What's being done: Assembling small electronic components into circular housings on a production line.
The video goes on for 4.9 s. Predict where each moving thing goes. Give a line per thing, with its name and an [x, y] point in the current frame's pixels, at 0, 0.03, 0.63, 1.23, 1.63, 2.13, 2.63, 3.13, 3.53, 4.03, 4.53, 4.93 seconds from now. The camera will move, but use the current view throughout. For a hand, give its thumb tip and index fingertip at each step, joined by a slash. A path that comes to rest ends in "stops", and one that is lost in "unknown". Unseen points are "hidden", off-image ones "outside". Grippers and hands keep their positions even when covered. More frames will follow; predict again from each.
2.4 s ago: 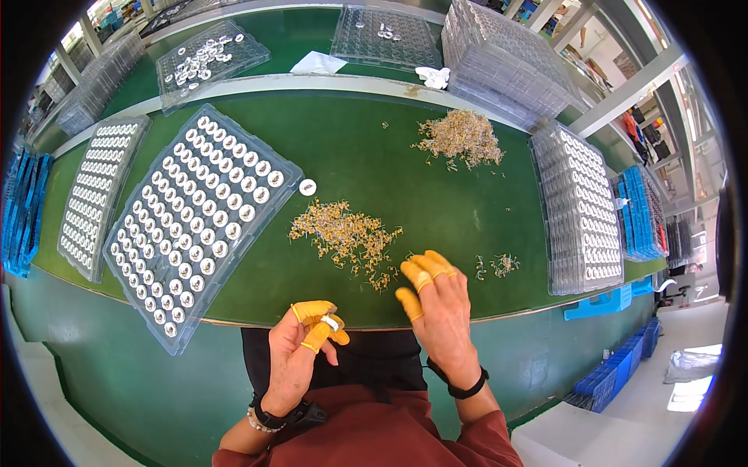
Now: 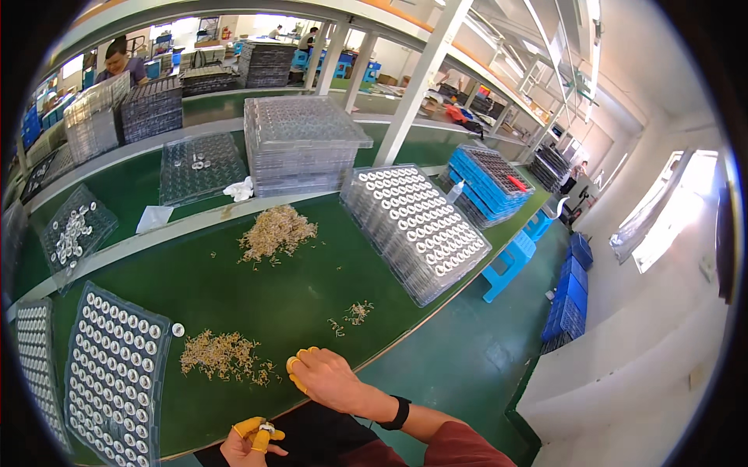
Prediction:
white circular housing: [267, 427] [267, 428] [274, 428] [279, 434] [277, 434] [277, 435] [243, 441] [109, 443] [110, 424] stops
white circular housing: [129, 425] [129, 425] [129, 425] [129, 425] [129, 425] [129, 425] [129, 425] [129, 425] [129, 425] [129, 443] [139, 446] [253, 430]
left hand: [264, 434]/[262, 420] [264, 434]/[262, 420] [264, 431]/[264, 422] [281, 440]/[278, 431] [281, 440]/[278, 431] [289, 443]/[280, 434] [246, 446]/[242, 438] [114, 447]/[110, 446] [109, 425]/[103, 422] [130, 443]/[123, 436] [146, 453]/[136, 447] [258, 436]/[251, 426]
right hand: [297, 374]/[298, 369] [296, 374]/[297, 370] [274, 422]/[281, 416] [289, 429]/[290, 420] [288, 428]/[293, 423] [287, 435]/[287, 428] [285, 390]/[281, 378] [295, 379]/[293, 374] [295, 380]/[293, 376] [299, 382]/[294, 377] [285, 399]/[282, 393] [268, 425]/[265, 418]

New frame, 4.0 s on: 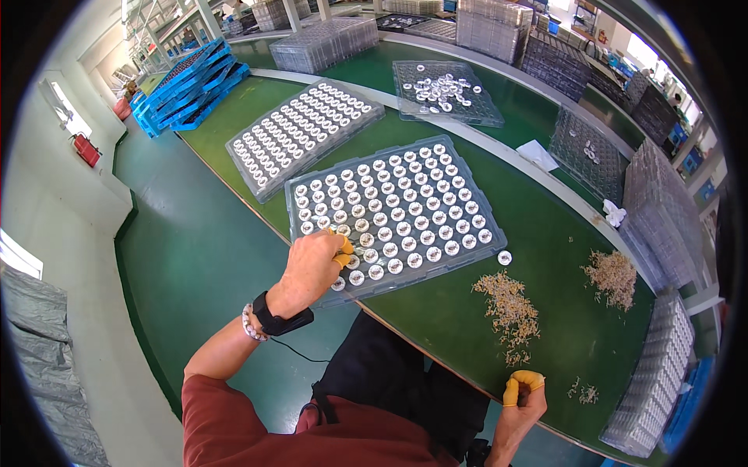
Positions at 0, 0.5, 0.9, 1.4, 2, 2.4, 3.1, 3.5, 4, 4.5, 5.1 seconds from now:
white circular housing: [352, 262] [373, 282] [472, 382] [470, 384] [467, 382] [470, 369] [476, 383] [486, 396] [476, 390] [470, 394] [474, 400]
left hand: [343, 257]/[344, 247] [355, 282]/[354, 270] [457, 384]/[463, 373] [456, 386]/[460, 377] [450, 389]/[459, 374] [455, 366]/[467, 358] [458, 377]/[468, 368] [464, 377]/[474, 369] [457, 382]/[467, 373] [454, 393]/[463, 385] [460, 400]/[464, 394]
right hand: [511, 384]/[516, 378] [497, 384]/[504, 381] [471, 386]/[480, 382] [469, 387]/[477, 387] [463, 389]/[477, 386] [525, 369]/[530, 363] [516, 381]/[524, 375] [507, 373]/[518, 370] [527, 381]/[534, 378] [513, 382]/[525, 382] [477, 401]/[485, 398]

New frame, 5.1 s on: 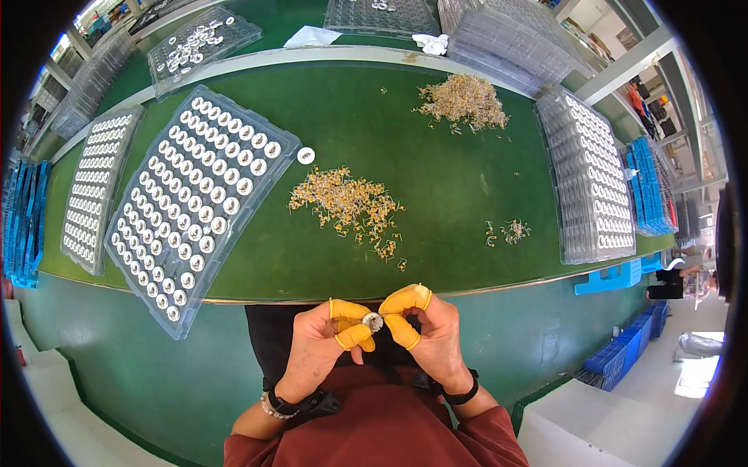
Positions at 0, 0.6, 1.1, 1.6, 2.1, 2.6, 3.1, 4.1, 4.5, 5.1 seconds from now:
white circular housing: [373, 321] [372, 323] [371, 323] [372, 328] [367, 318] [359, 317] [367, 323] [383, 334] [363, 340] [335, 347]
left hand: [365, 326]/[367, 316] [365, 328]/[368, 316] [367, 331]/[369, 319] [374, 337]/[370, 321] [361, 321]/[364, 312] [353, 320]/[355, 310] [367, 320]/[373, 310] [373, 334]/[381, 327] [354, 331]/[363, 316] [327, 344]/[332, 337]
right hand: [385, 315]/[390, 308] [383, 318]/[388, 312] [379, 326]/[384, 320] [380, 330]/[384, 322] [415, 282]/[421, 272] [404, 268]/[414, 266] [474, 202]/[477, 187] [475, 173]/[472, 160] [414, 275]/[408, 255] [427, 254]/[419, 239]

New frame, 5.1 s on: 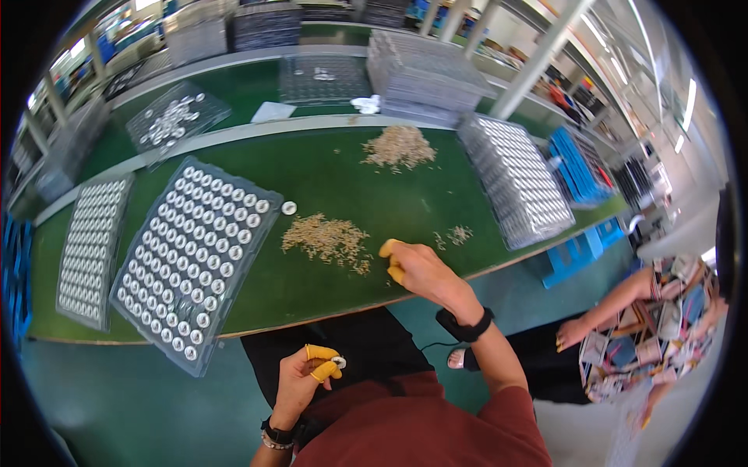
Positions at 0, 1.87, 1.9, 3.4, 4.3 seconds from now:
white circular housing: [339, 363] hidden hidden [177, 310] [180, 309]
left hand: [331, 362]/[334, 355] [314, 347]/[320, 344] [310, 344]/[316, 340] [174, 311]/[167, 307] [178, 321]/[169, 317]
right hand: [394, 269]/[384, 258] [382, 276]/[387, 273] [378, 281]/[383, 279] [400, 267]/[401, 264] [401, 270]/[402, 265]

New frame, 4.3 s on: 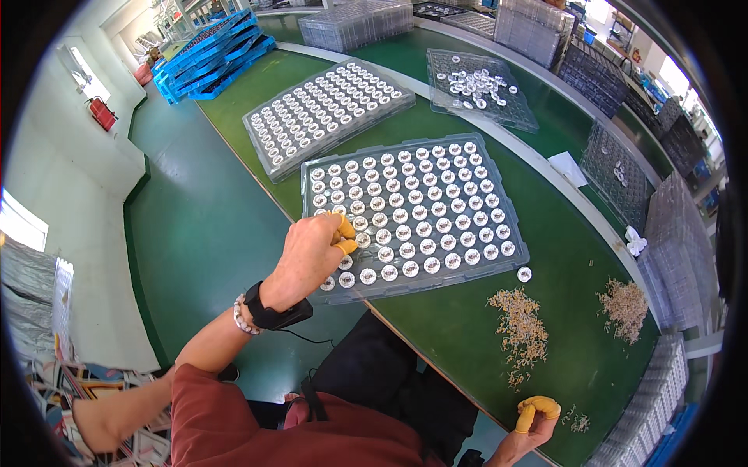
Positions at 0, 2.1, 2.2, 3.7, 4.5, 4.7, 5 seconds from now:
white circular housing: [368, 277] [446, 378] [445, 380] [434, 385] [440, 375] [454, 381] [462, 395]
left hand: [349, 245]/[346, 234] [441, 376]/[444, 371] [440, 377]/[444, 371] [427, 385]/[432, 377] [432, 370]/[442, 362] [441, 374]/[453, 367] [451, 391]/[462, 383]
right hand: [529, 404]/[534, 402] [455, 376]/[460, 371] [454, 377]/[459, 371] [439, 386]/[447, 386] [498, 395]/[513, 392] [510, 391]/[520, 390] [487, 401]/[495, 400]

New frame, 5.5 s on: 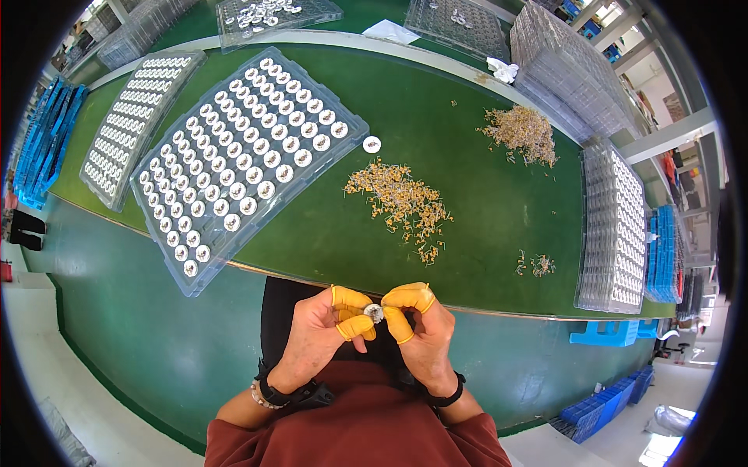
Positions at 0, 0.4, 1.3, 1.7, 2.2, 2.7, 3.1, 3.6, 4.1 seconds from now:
white circular housing: [374, 313] [372, 315] [197, 226] [207, 225] stops
white circular housing: [203, 253] [203, 253] [203, 253] [203, 253] [200, 256] [287, 283] [356, 294] [385, 306] [387, 315]
left hand: [368, 318]/[369, 304] [371, 323]/[372, 309] [207, 225]/[200, 219] [201, 242]/[192, 238] [194, 258]/[184, 252] [277, 285]/[270, 272] [348, 295]/[349, 279] [377, 311]/[379, 295] [378, 317]/[383, 306]
right hand: [385, 309]/[390, 300] [380, 317]/[386, 310] [441, 274]/[443, 268] [442, 276]/[446, 266] [438, 275]/[448, 270] [427, 270]/[432, 260] [446, 248]/[452, 240] [414, 298]/[421, 292] unknown

